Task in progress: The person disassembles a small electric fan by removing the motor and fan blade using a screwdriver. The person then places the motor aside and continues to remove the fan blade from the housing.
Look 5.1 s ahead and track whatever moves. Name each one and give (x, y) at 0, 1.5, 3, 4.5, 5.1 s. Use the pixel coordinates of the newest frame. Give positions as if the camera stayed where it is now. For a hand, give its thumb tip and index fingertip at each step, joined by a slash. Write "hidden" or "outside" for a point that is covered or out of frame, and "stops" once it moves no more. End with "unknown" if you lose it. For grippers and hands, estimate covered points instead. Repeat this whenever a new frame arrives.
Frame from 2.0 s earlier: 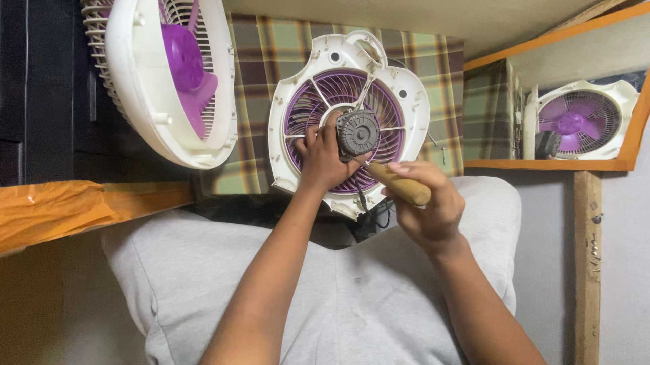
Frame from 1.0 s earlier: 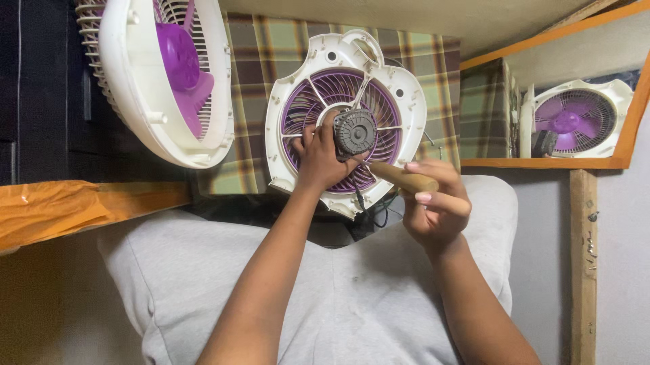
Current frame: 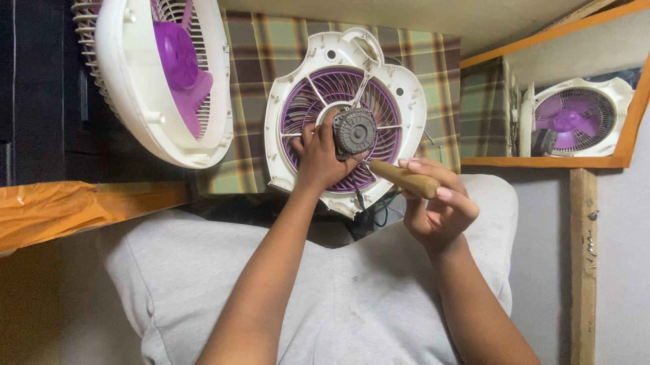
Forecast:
right hand: (406, 182)/(434, 183) (397, 185)/(433, 187) (406, 175)/(430, 154) (386, 192)/(410, 182) (415, 183)/(428, 172)

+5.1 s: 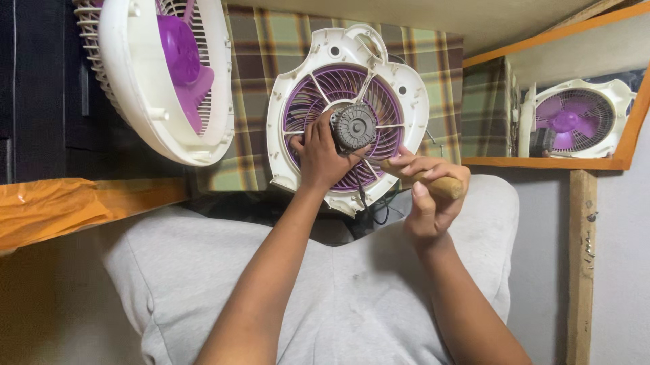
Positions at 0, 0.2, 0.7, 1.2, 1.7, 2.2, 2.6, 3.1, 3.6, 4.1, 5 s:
wooden-handled screwdriver: (396, 168) (398, 170) (395, 181) (391, 181) (393, 188) (393, 170) (380, 142) (474, 142) (423, 107) (429, 113) (413, 111)
grey metal fan motor: (353, 127) (354, 128) (355, 128) (356, 131) (346, 121) (346, 122) (346, 122) (346, 122) (344, 121) (353, 118) (339, 192)
left hand: (369, 149)/(332, 110) (369, 152)/(332, 111) (366, 154)/(334, 109) (365, 158)/(337, 112) (363, 142)/(324, 107) (363, 141)/(324, 105) (364, 144)/(324, 108) (361, 144)/(322, 107) (357, 145)/(318, 103) (363, 149)/(346, 80) (320, 183)/(343, 160)
right hand: (417, 185)/(430, 174) (403, 185)/(420, 175) (449, 206)/(411, 200) (441, 207)/(415, 207) (406, 212)/(427, 196) (405, 195)/(440, 171) (394, 150)/(400, 128) (544, 144)/(548, 134) (448, 129)/(439, 129) (414, 137)/(410, 128) (411, 138)/(406, 126)

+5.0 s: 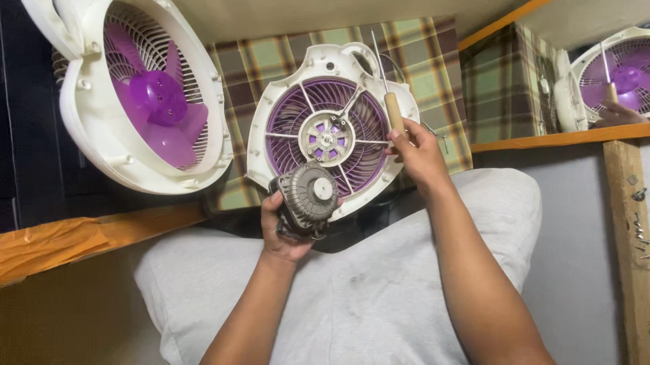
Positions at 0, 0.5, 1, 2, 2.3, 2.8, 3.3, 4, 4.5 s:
wooden-handled screwdriver: (391, 104) (353, 152) (358, 158) (343, 167) (359, 142) stops
grey metal fan motor: (307, 199) (299, 205) (308, 201) (301, 200) (292, 193) (290, 193) (293, 194) (305, 197) (311, 200)
left hand: (279, 194)/(312, 167) (266, 192)/(314, 177) (287, 189)/(315, 178) (269, 187)/(308, 170) (259, 183)/(301, 166) (258, 181)/(302, 166) (262, 182)/(303, 165) (278, 188)/(312, 171) (291, 190)/(315, 181)
right hand: (392, 133)/(390, 121) (372, 165)/(363, 160) (334, 206)/(339, 174) (348, 185)/(347, 174) (362, 165)/(363, 154) (360, 163)/(367, 149) (359, 163)/(365, 148) (359, 163)/(367, 148) (362, 160)/(368, 141)

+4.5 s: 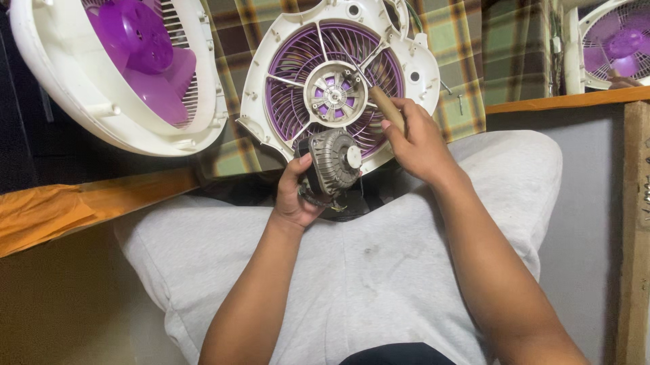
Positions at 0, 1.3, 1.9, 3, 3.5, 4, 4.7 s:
wooden-handled screwdriver: (379, 97) (376, 95) (364, 101) (386, 81) (385, 77) (383, 78) (375, 70)
grey metal fan motor: (329, 165) (325, 189) (339, 184) (290, 175) (278, 163) (269, 158) (272, 162)
left hand: (309, 153)/(333, 144) (289, 178)/(358, 156) (306, 167)/(363, 151) (245, 166)/(315, 141) (233, 153)/(295, 126) (223, 147)/(288, 125) (227, 153)/(291, 126)
right hand: (386, 122)/(392, 100) (383, 123)/(390, 98) (371, 133)/(378, 104) (392, 112)/(401, 88) (392, 107)/(401, 82) (382, 109)/(398, 80) (337, 143)/(355, 111)

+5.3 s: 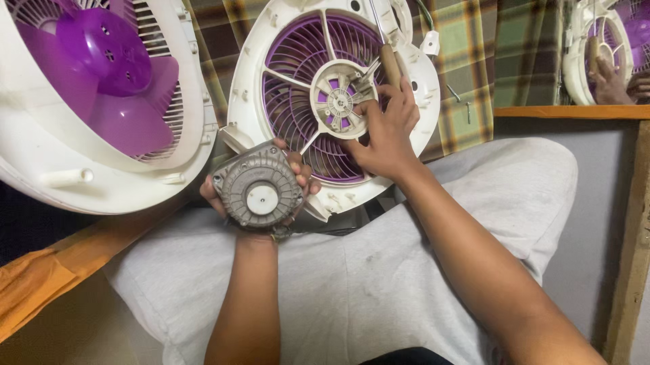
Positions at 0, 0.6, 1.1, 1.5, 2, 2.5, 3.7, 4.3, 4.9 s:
wooden-handled screwdriver: (388, 57) (393, 49) (409, 43) (406, 67) (417, 50) (490, 32) (460, 45) (441, 60) (395, 92)
grey metal fan motor: (259, 190) (243, 223) (254, 221) (284, 185) (282, 198) (243, 165) (238, 108) hidden hidden
white fan housing with purple grille: (335, 98) (343, 87) (350, 95) (349, 97) (358, 94) (418, 73) (377, 91) (360, 111) (323, 157)
left hand: (205, 181)/(280, 144) (185, 221)/(272, 177) (197, 218)/(279, 177) (240, 177)/(303, 145) (237, 186)/(306, 161) (190, 168)/(254, 134) (266, 116)/(225, 93) (291, 130)/(240, 75) (273, 198)/(333, 145)
right hand: (342, 141)/(358, 114) (355, 130)/(368, 104) (355, 136)/(371, 114) (357, 140)/(374, 126) (368, 136)/(378, 115) (414, 118)/(432, 96) (382, 142)/(402, 116) (372, 157)/(390, 131) (350, 200)/(356, 165)

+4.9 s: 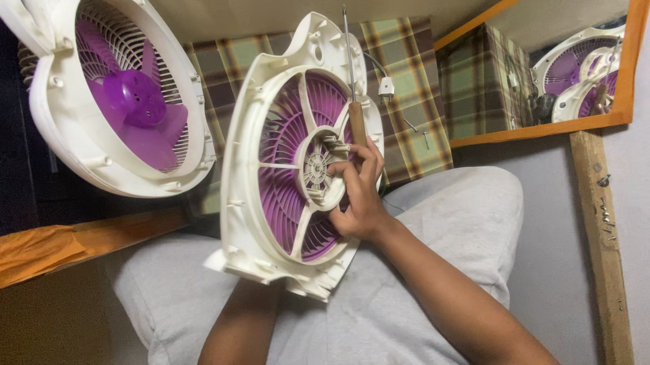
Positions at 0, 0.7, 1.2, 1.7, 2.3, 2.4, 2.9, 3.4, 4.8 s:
wooden-handled screwdriver: (355, 114) hidden hidden hidden hidden hidden hidden hidden (448, 118)
white fan housing with purple grille: (303, 164) (378, 135) (382, 137) (397, 143) (399, 145) (398, 143) (390, 138) (374, 147) (354, 143)
left hand: (260, 191)/(313, 159) (387, 209)/(337, 141) (394, 241)/(357, 165) (360, 171)/(350, 151) (334, 151)/(277, 120) (325, 151)/(267, 115) (301, 163)/(296, 134) (275, 201)/(261, 156) (308, 161)/(294, 151)
right hand: (328, 202)/(331, 172) (372, 167)/(380, 144) (385, 165)/(390, 146) (390, 175)/(396, 157) (407, 169)/(411, 157) (409, 166)/(413, 154) (421, 152)/(422, 145) (420, 156)/(420, 151) (469, 114)/(548, 110)

